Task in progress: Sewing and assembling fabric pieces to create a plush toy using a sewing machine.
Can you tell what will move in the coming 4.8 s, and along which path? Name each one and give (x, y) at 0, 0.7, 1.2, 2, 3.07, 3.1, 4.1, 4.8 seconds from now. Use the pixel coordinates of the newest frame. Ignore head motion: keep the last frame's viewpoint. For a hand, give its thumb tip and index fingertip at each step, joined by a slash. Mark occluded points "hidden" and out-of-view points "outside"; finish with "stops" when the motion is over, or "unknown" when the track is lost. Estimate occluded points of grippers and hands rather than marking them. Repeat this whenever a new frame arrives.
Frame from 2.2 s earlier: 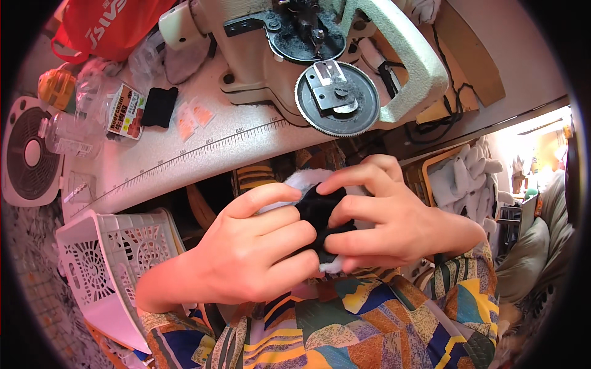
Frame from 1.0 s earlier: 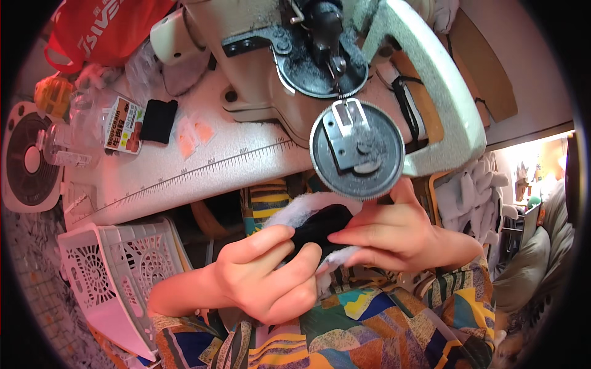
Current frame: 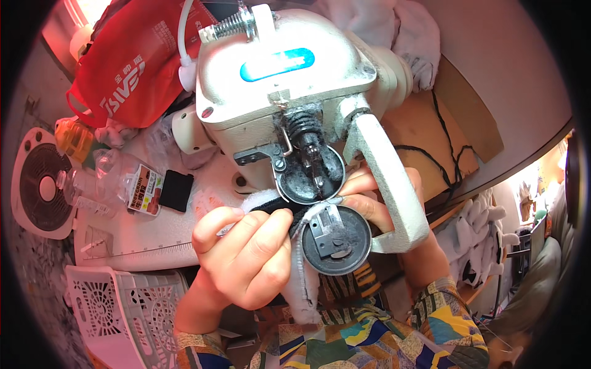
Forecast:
white fleece glove with black cuff: (297, 258) (300, 260) (292, 237) (314, 276) (310, 262) (308, 261) (295, 254) (296, 275)
left hand: (287, 236)/(282, 245) (282, 228)/(279, 221) (258, 231)/(242, 236) (285, 258)/(277, 248) (294, 230)/(286, 226) (294, 229)/(287, 224) (259, 235)/(248, 237) (288, 231)/(283, 229)
right hand: (339, 206)/(337, 194) (352, 264)/(378, 224) (313, 270)/(317, 246) (326, 269)/(319, 248) (335, 242)/(332, 213) (336, 242)/(334, 211) (324, 264)/(315, 245) (317, 281)/(330, 229)

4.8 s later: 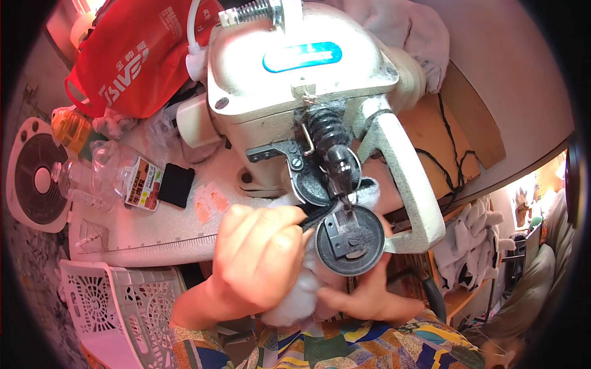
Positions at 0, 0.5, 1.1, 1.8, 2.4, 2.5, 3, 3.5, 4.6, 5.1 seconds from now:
white fleece glove with black cuff: (305, 277) (298, 253) (316, 263) (301, 249) (319, 266) (320, 265) (310, 253) (303, 252) (302, 251) (297, 250)
left hand: (299, 232)/(296, 231) (276, 232)/(268, 233) (297, 227)/(304, 230) (273, 247)/(262, 244) (297, 229)/(294, 238) (301, 227)/(302, 232) (280, 249)/(283, 240) (275, 231)/(270, 229) (284, 234)/(271, 227) (271, 232)/(257, 237)
right hand: (324, 283)/(338, 230) (307, 283)/(310, 243) (313, 263)/(329, 222) (317, 263)/(304, 242) (331, 251)/(329, 214) (333, 253)/(333, 208) (336, 249)/(332, 219) (330, 250)/(334, 221) (357, 249)/(364, 201) (356, 248)/(365, 200)

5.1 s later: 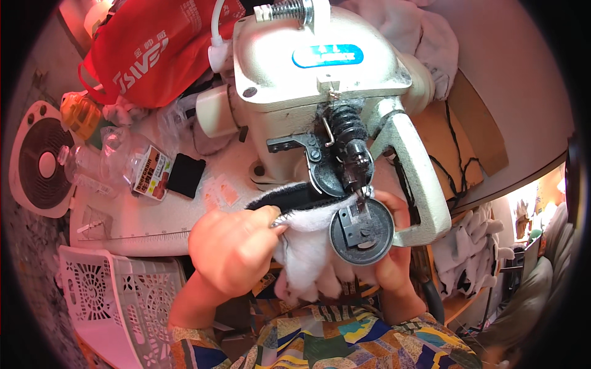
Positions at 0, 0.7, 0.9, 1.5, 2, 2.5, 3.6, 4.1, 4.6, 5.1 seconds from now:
white fleece glove with black cuff: (305, 244) (319, 251) (320, 250) (318, 257) (310, 265) (294, 288) (297, 310) (296, 310) (290, 310) (293, 305)
left hand: (281, 225)/(268, 228) (309, 228)/(298, 230) (313, 219)/(301, 230) (317, 211)/(306, 224) (307, 299)/(278, 254) (290, 299)/(276, 273) (294, 316)/(288, 285) (295, 317)/(288, 285) (276, 308)/(269, 287) (276, 306)/(283, 297)
right hand: (362, 245)/(372, 199) (413, 216)/(422, 188) (415, 213)/(424, 187) (368, 207)/(363, 192) (330, 282)/(326, 274) (298, 330)/(304, 306) (314, 293)/(324, 294) (317, 293)/(323, 288) (315, 333)/(319, 324) (310, 312)/(304, 303)

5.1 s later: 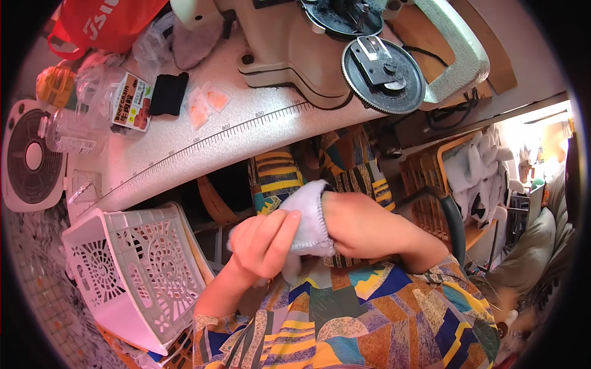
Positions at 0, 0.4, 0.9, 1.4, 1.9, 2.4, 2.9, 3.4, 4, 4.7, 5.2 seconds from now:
white fleece glove with black cuff: (305, 221) (298, 176) (300, 174) (292, 188) (295, 181) (300, 200) (308, 202) (290, 194) (292, 211) (291, 202) (287, 201)
left hand: (285, 225)/(292, 209) (319, 252)/(268, 207) (293, 230)/(276, 209) (249, 222)/(262, 208) (276, 221)/(251, 210) (306, 250)/(303, 216) (289, 246)/(287, 243) (272, 235)/(270, 230) (262, 242)/(265, 232) (257, 238)/(259, 228) (272, 230)/(265, 224)
right hand: (325, 230)/(317, 218) (343, 220)/(346, 209) (294, 234)/(314, 205) (317, 196)/(298, 160) (311, 215)/(307, 196) (313, 241)/(306, 222) (341, 223)/(353, 217) (304, 240)/(295, 225) (292, 189)/(290, 177) (407, 140)/(402, 136) (355, 195)/(358, 176)

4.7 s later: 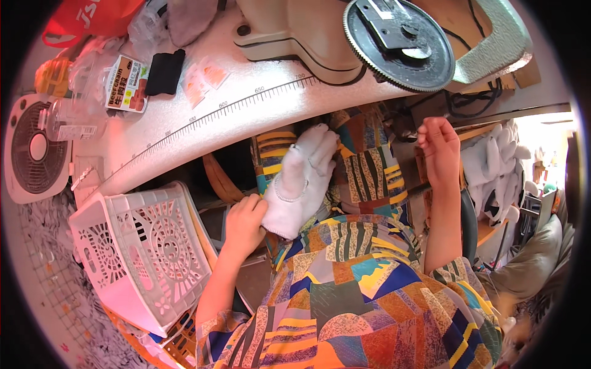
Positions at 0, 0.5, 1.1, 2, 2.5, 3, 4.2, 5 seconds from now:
white fleece glove with black cuff: (299, 183) (295, 181) (306, 185) (107, 273) (148, 266) (141, 271) hidden hidden
left hand: (261, 220)/(263, 210) (277, 212)/(270, 206) (289, 232)/(298, 197) (105, 281)/(104, 278) (118, 256)/(113, 268) (139, 224)/(130, 214) (75, 223)/(72, 233) (349, 220)/(365, 179)
right hand: (425, 124)/(420, 120) (366, 179)/(371, 160) (325, 231)/(318, 225) (313, 209)/(296, 188) (319, 201)/(306, 178) (324, 198)/(315, 170) (496, 45)/(507, 44) unknown

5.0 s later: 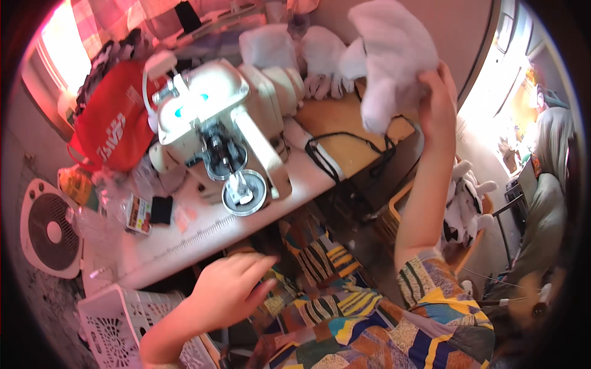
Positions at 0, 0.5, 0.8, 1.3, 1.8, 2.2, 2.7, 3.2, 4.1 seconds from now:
plain white fleece glove: (392, 60) (297, 298) (279, 287) (261, 291) (255, 298) (270, 298) (267, 297) (262, 297) (261, 292)
left hand: (272, 286)/(273, 261) (283, 282)/(283, 268) (270, 294)/(250, 275) (244, 290)/(250, 277) (271, 300)/(258, 283) (281, 301)/(266, 289) (276, 298)/(261, 288) (268, 295)/(255, 286) (264, 293)/(249, 286)
right hand: (421, 71)/(425, 54) (328, 277)/(321, 266) (301, 271)/(298, 252) (289, 290)/(294, 269) (272, 284)/(269, 276) (319, 244)/(315, 243) (310, 257)/(314, 250) (283, 294)/(279, 272) (397, 165)/(391, 169)

